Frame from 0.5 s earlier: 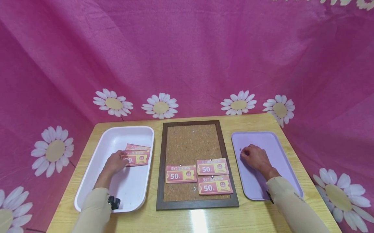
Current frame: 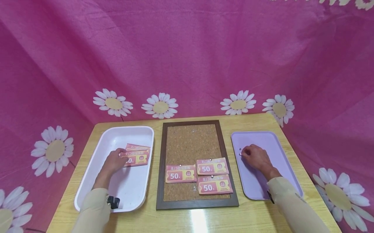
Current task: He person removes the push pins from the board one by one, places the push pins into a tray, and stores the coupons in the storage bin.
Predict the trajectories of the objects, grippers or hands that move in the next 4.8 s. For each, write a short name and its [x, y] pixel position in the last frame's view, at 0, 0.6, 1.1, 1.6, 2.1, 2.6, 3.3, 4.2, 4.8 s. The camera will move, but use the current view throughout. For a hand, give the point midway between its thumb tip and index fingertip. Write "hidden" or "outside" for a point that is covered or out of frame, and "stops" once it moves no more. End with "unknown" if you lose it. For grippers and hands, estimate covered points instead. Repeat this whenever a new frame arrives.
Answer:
left hand: [132, 153] [141, 148] [152, 149] [167, 152] [182, 156] [190, 160] [198, 162] [202, 163] [202, 163]
right hand: [243, 152] [241, 150] [235, 152] [229, 153] [223, 155] [220, 156] [215, 158] stops

